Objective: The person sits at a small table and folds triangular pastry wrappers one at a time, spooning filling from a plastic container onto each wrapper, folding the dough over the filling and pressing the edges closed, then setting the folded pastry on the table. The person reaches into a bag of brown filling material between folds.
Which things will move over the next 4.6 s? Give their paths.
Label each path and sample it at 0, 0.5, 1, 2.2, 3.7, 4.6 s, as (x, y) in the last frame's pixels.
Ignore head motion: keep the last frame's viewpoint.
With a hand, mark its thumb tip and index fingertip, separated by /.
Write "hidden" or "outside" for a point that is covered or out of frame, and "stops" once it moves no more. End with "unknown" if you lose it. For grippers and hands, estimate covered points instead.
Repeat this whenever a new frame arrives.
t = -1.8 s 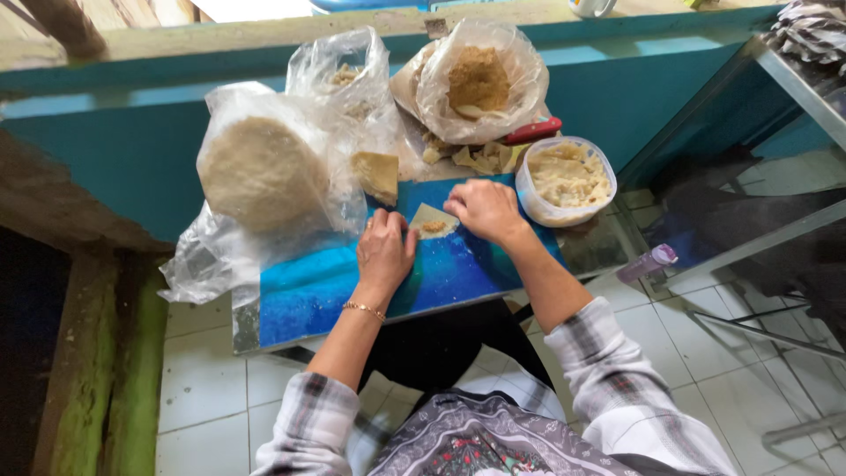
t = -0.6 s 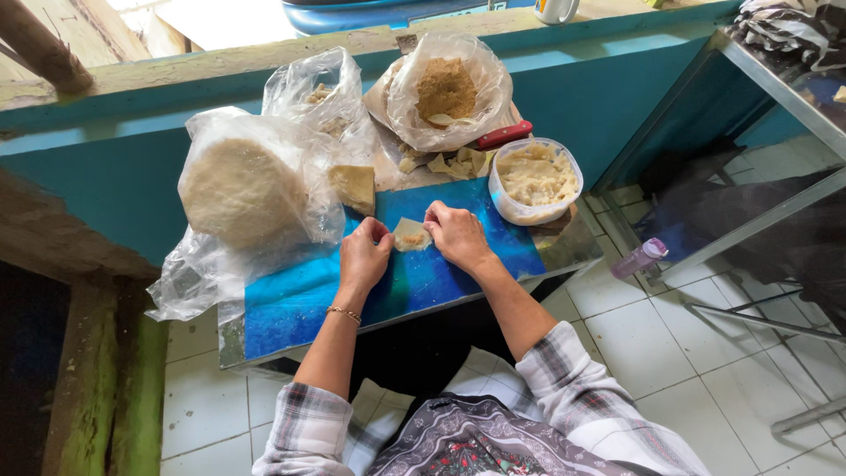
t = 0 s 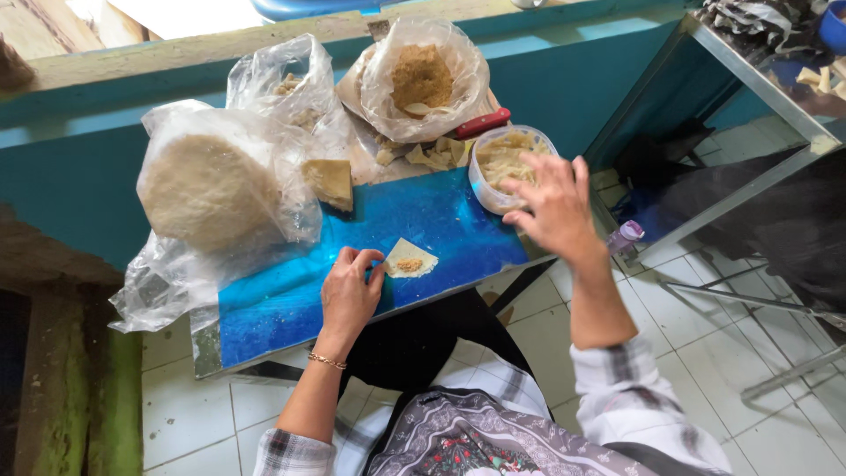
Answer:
left hand: (381, 265)/(379, 262) (383, 275)/(389, 263) (385, 279)/(392, 269) (384, 276)/(389, 268) (399, 279)/(391, 263) (399, 270)/(399, 268)
right hand: (504, 224)/(503, 189) (514, 208)/(520, 189) (440, 252)/(412, 242) (527, 208)/(519, 200) (429, 278)/(428, 259) (411, 266)/(411, 261)

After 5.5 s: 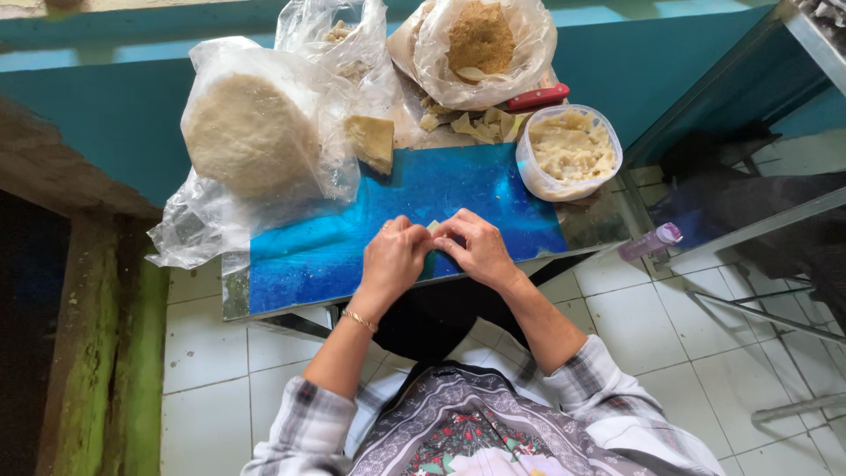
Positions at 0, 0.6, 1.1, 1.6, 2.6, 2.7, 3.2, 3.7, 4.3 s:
left hand: (433, 241)/(425, 244) (430, 244)/(426, 243) (428, 228)/(429, 225) (432, 231)/(429, 233) (433, 238)/(433, 238) (432, 236)/(432, 237) (427, 237)/(425, 229) (434, 219)/(428, 219) (429, 221)/(427, 222)
right hand: (437, 240)/(441, 234) (437, 238)/(441, 234) (438, 232)/(440, 229) (452, 225)/(456, 216) (468, 235)/(437, 226) (469, 233)/(443, 222) (441, 234)/(442, 227) (444, 228)/(441, 213) outside

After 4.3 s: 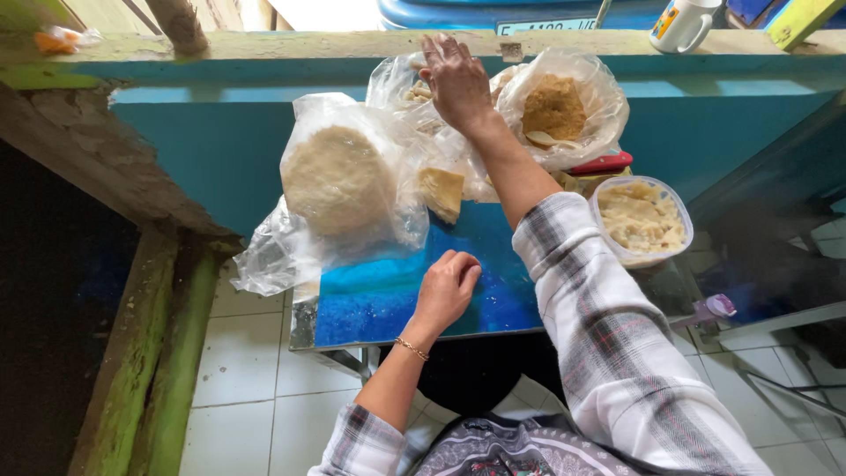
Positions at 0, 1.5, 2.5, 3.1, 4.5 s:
small stack of triangular wrappers: (442, 190) (463, 210) (463, 212) (460, 214) (474, 222)
left hand: (478, 268)/(475, 268) (445, 208)/(449, 207) (445, 208)/(444, 199) (443, 209)/(446, 201) (460, 208)/(465, 205)
right hand: (425, 60)/(421, 32) (463, 209)/(466, 202) (475, 193)/(478, 190) (505, 177)/(498, 178) (479, 198)/(479, 193)

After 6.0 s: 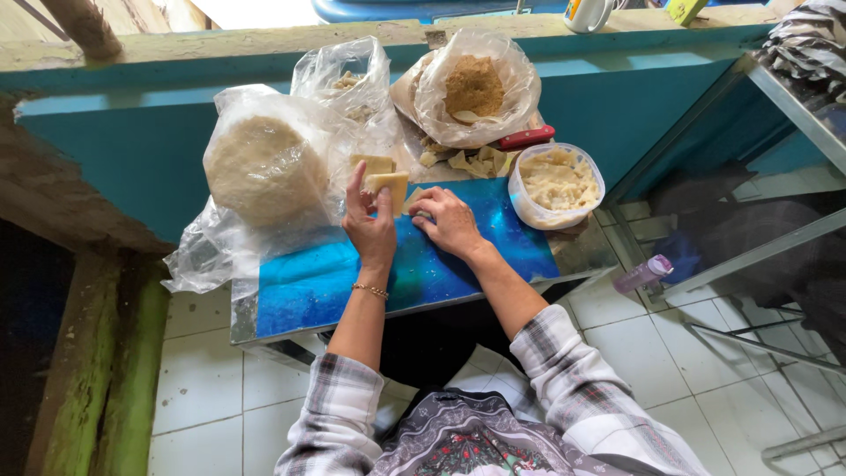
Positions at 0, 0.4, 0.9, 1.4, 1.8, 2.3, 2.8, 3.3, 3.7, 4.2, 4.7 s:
small stack of triangular wrappers: (387, 190) (404, 194) (407, 187) (414, 203) (415, 198) (408, 199) (415, 197) (381, 189) (372, 239) (386, 252) (398, 263)
triangular pastry wrapper: hidden hidden hidden hidden hidden hidden hidden (459, 176) (404, 148) (376, 174) (376, 174)
left hand: (386, 189)/(361, 164) (400, 193)/(381, 170) (405, 194)/(404, 181) (407, 199)/(404, 189) (406, 202)/(406, 194) (397, 198)/(394, 190) (397, 197)/(394, 189) (370, 188)/(364, 183) (357, 239)/(351, 235) (376, 243)/(373, 241) (386, 253)/(382, 250)
right hand: (417, 218)/(416, 211) (427, 192)/(434, 184) (417, 201)/(424, 190) (432, 191)/(426, 194) (420, 200)/(426, 195) (447, 181)/(441, 183) (437, 188)/(435, 184) (468, 172)/(468, 168) (409, 148)/(409, 143) (393, 248)/(398, 231) (412, 248)/(403, 251)

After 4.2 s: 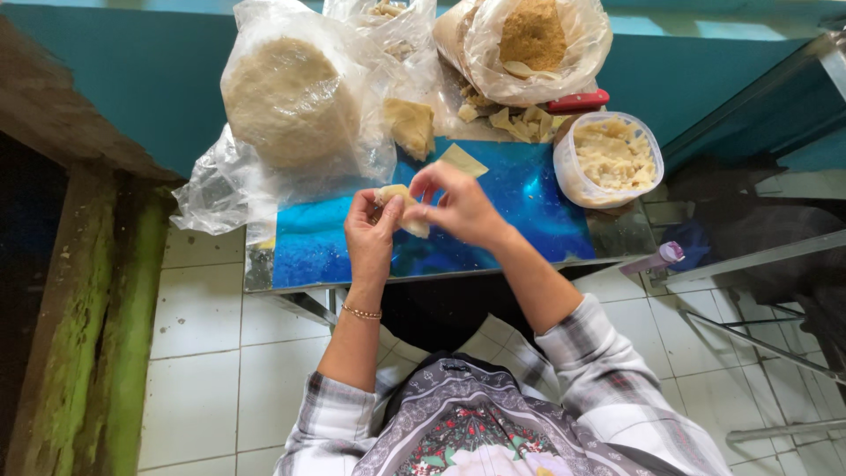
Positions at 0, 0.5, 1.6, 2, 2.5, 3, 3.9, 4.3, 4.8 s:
triangular pastry wrapper: hidden hidden hidden hidden hidden hidden (441, 210) (498, 151) (460, 198)
left hand: (395, 198)/(391, 196) (404, 209)/(400, 206) (406, 209)/(402, 207) (407, 210)/(402, 205) (409, 213)/(403, 200) (413, 216)/(403, 203) (407, 221)/(399, 196) (386, 212)/(377, 194) (405, 210)/(398, 202)
right hand: (413, 206)/(420, 188) (432, 208)/(422, 209) (426, 221)/(419, 220) (414, 228)/(418, 219) (417, 230)/(423, 215) (420, 226)/(424, 215) (447, 208)/(443, 203) (494, 167)/(490, 157) (455, 218)/(456, 203)

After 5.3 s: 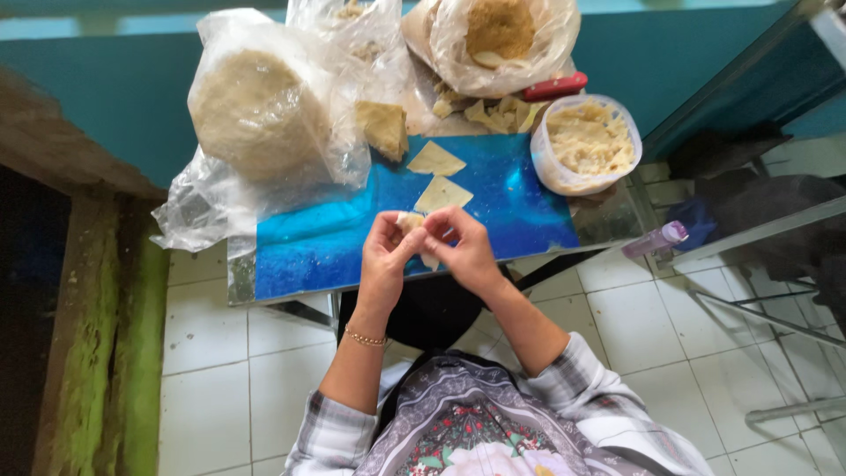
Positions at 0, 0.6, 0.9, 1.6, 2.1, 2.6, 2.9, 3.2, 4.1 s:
small stack of triangular wrappers: (416, 231) (401, 230) (401, 233) (396, 233) (430, 222) (459, 207) (498, 199) (515, 209) (487, 231)
triangular pastry wrapper: hidden (447, 208) (404, 104) (382, 125) stops
ragged-edged pastry wrapper: hidden hidden hidden hidden (396, 230) (394, 231) (451, 215) (442, 221) (442, 220)
left hand: (414, 228)/(408, 222) (380, 222)/(377, 222) (386, 219)/(384, 219) (387, 218)/(383, 219) (365, 218)/(369, 220) (366, 218)/(369, 220) (435, 203)/(427, 201) (436, 217)/(427, 217) (448, 243)/(445, 233)
right hand: (420, 238)/(428, 225) (460, 199)/(452, 199) (408, 106)/(404, 100) (397, 234)/(407, 216) (448, 202)/(442, 194) (473, 205)/(476, 193) (508, 196)/(509, 186) (522, 205)/(524, 195) (492, 225)/(493, 218)

